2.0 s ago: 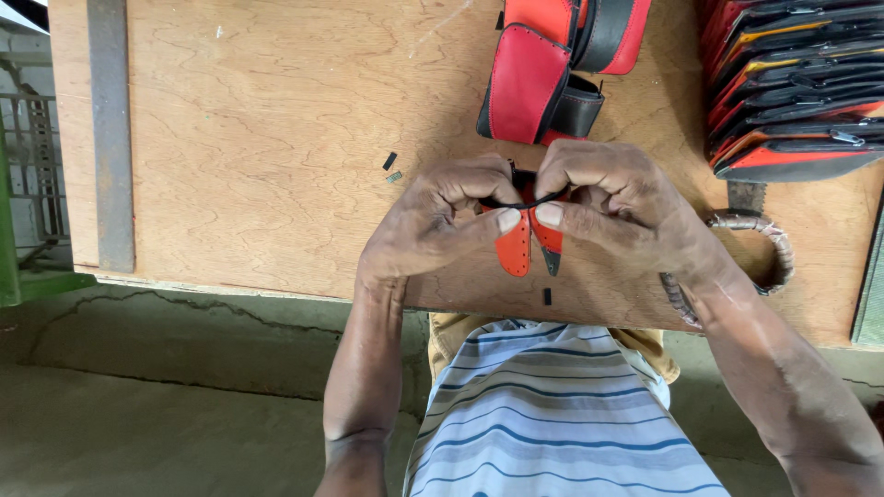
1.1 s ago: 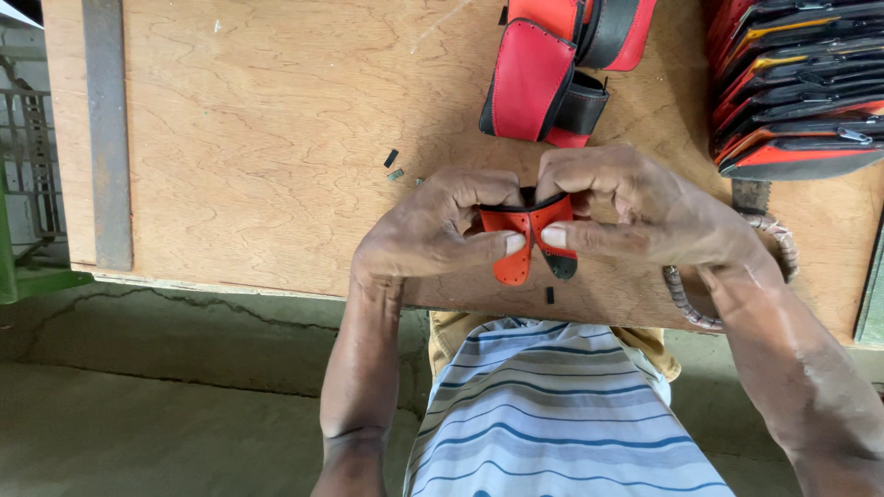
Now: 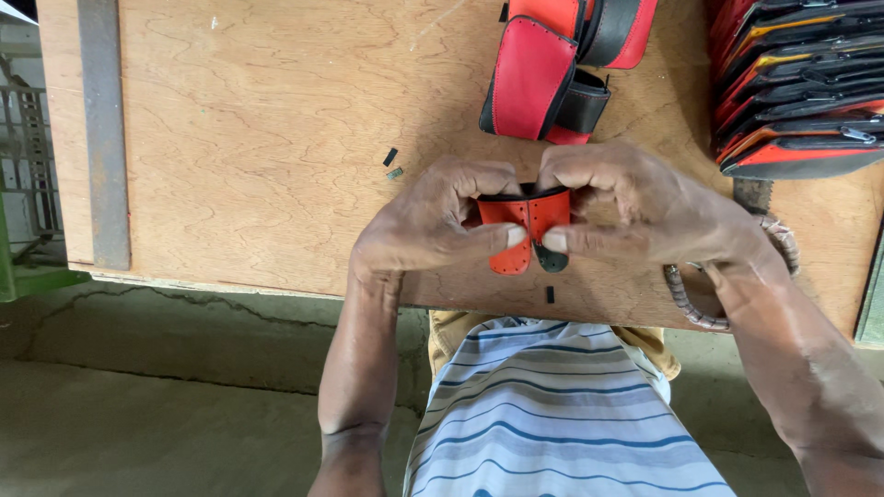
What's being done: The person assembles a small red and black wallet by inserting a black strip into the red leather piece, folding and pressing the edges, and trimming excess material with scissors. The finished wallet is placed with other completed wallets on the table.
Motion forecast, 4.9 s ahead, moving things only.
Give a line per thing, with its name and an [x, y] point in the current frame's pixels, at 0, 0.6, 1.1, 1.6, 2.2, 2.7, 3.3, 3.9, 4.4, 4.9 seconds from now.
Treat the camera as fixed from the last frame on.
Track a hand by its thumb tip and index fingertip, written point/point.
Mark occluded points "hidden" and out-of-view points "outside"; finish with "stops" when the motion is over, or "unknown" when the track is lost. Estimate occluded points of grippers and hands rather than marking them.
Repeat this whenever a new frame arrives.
small red and black leather wallet piece: [526, 224] [526, 222] [521, 214] [531, 216] [528, 215] [526, 202] [522, 169] stops
left hand: [517, 239]/[517, 226] [524, 251]/[517, 234] [523, 217]/[516, 203] [514, 235]/[506, 170] [534, 245]/[490, 202] [529, 217]/[499, 189] [503, 197]/[502, 148] [511, 192]/[502, 144] stops
right hand: [550, 246]/[552, 222] [544, 247]/[553, 217] [540, 207]/[554, 204] [555, 195]/[538, 189] [559, 243]/[544, 206] [539, 221]/[521, 177] [555, 181]/[571, 154] [546, 183]/[565, 149] [543, 191]/[562, 155] [542, 191]/[560, 156]

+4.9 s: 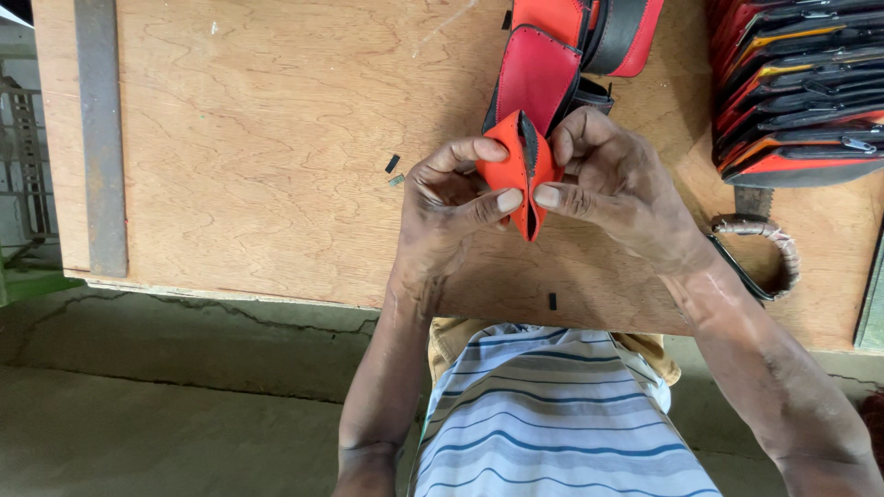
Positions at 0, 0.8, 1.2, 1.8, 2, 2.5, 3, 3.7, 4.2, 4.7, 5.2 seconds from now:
small red and black leather wallet piece: [519, 173] [520, 176] [512, 183] [490, 175] [490, 180] [486, 180] [485, 178] [485, 177] [484, 174] [492, 174] [477, 180]
left hand: [513, 199]/[501, 154] [513, 204]/[484, 158] [508, 209]/[473, 167] [479, 195]/[458, 162] [484, 192]/[454, 171] [479, 190]/[445, 171] [472, 188]/[451, 165] [474, 179]/[451, 161] [482, 178]/[464, 137] [472, 168]/[463, 122] [473, 180]/[462, 167]
right hand: [542, 196]/[560, 160] [535, 199]/[569, 164] [527, 205]/[559, 172] [502, 192]/[535, 164] [503, 189]/[532, 168] [505, 185]/[524, 168] [503, 186]/[522, 167] [500, 184]/[520, 168] [497, 169]/[512, 140] [494, 170]/[512, 148] [492, 164]/[505, 159]

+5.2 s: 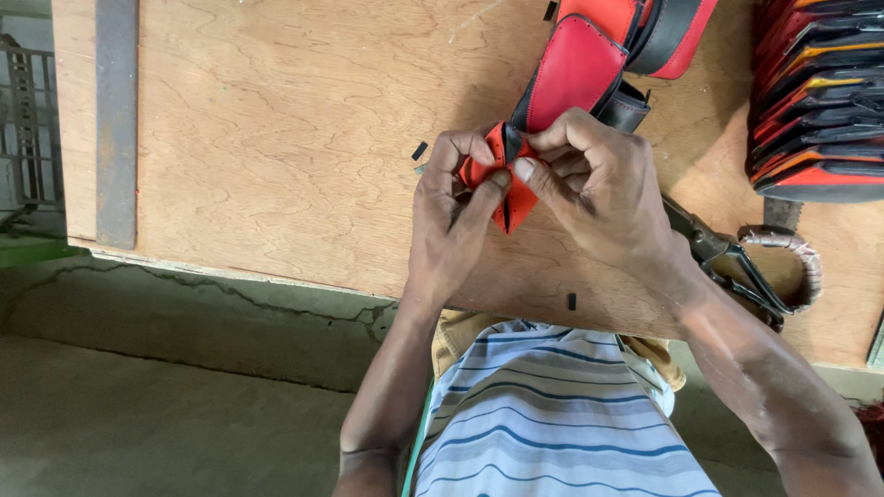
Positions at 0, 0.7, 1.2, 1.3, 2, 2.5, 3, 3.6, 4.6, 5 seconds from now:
small red and black leather wallet piece: [503, 175] [505, 177] [505, 179] [505, 182] [504, 191] [496, 194] [498, 199] [502, 203] [496, 189] [492, 184]
left hand: [498, 175]/[489, 162] [497, 172]/[494, 161] [496, 174]/[478, 120] [500, 176]/[489, 111] [494, 166]/[494, 123] [488, 181]/[483, 129] [482, 196]/[491, 128] [487, 186]/[488, 129] [478, 163]/[486, 118] [470, 159]/[475, 123]
right hand: [521, 160]/[534, 156] [521, 162]/[538, 155] [523, 163]/[537, 158] [523, 162]/[525, 144] [521, 178]/[514, 134] [511, 184]/[515, 166] [508, 188]/[519, 172] [512, 174]/[510, 155] [503, 162]/[507, 142] [497, 155]/[501, 136]

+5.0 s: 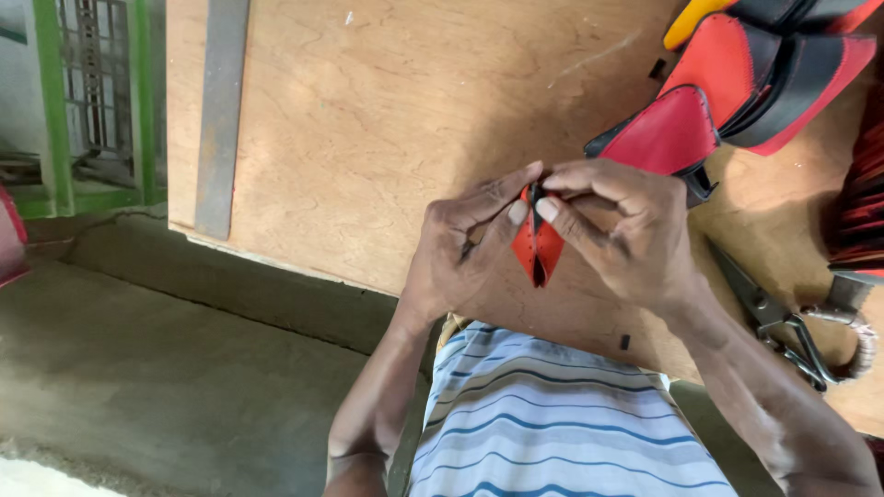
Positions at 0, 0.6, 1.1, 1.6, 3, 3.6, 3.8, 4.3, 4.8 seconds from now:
small red and black leather wallet piece: [537, 232] [527, 213] [515, 208] [511, 191] [506, 189] [505, 185] [498, 180] [502, 181] [511, 184]
left hand: [521, 208]/[530, 171] [509, 202]/[522, 152] [496, 181]/[510, 142] [496, 192]/[503, 150] [503, 207]/[497, 168] [516, 215]/[493, 183] [508, 212]/[492, 186] [518, 222]/[499, 199] [518, 222]/[479, 201]
right hand: [546, 204]/[552, 185] [533, 192]/[539, 171] [524, 175]/[523, 155] [516, 186]/[518, 165] [531, 204]/[527, 173] [532, 213]/[528, 185] [526, 211]/[523, 186] [532, 215]/[536, 186] [537, 224]/[540, 198]

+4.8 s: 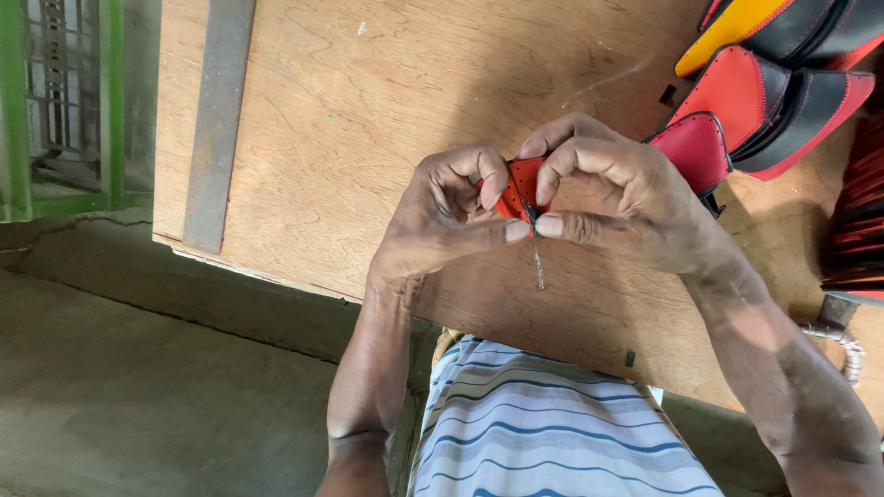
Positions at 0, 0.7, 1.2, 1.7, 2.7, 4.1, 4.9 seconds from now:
small red and black leather wallet piece: [518, 192] [520, 189] [512, 161] [502, 161] [533, 154] [521, 160] [518, 163]
left hand: [523, 230]/[486, 208] [536, 232]/[535, 174] [517, 187]/[514, 127] [506, 173]/[508, 151] [499, 203]/[490, 165] [509, 178]/[502, 133] [513, 168]/[500, 132]
right hand: [542, 232]/[546, 207] [547, 229]/[546, 181] [541, 191]/[531, 146] [514, 178]/[522, 155] [556, 164]/[596, 100] [542, 160]/[557, 138] [536, 159]/[555, 139]

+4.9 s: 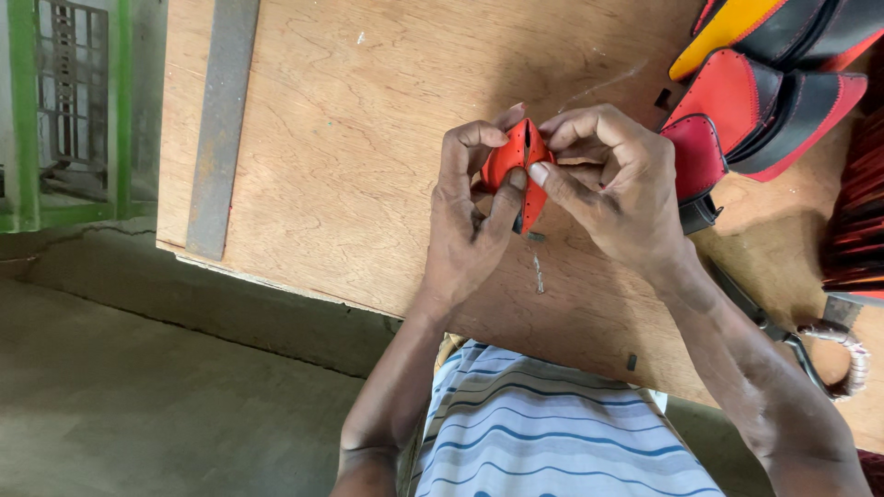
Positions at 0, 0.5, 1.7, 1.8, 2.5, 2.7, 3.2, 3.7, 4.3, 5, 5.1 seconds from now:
small red and black leather wallet piece: [519, 171] [517, 176] [522, 181] [521, 180] [524, 180] [525, 181] [526, 188] [528, 191] [527, 203] [532, 213] [532, 213]
left hand: [514, 176]/[501, 141] [512, 184]/[508, 113] [512, 186]/[508, 115] [513, 184]/[508, 115] [514, 181]/[517, 120] [513, 186]/[516, 120] [507, 194]/[520, 121] [518, 181]/[523, 137] [516, 186]/[525, 140] [517, 185]/[526, 150] [520, 186]/[527, 151]
right hand: [537, 167]/[556, 148] [533, 169]/[551, 151] [535, 165]/[550, 154] [534, 163]/[550, 150] [533, 166]/[545, 148] [533, 170]/[551, 152] [534, 171]/[548, 157] [537, 175]/[548, 160] [534, 179]/[551, 172] [546, 182]/[551, 175] [545, 183]/[550, 176]

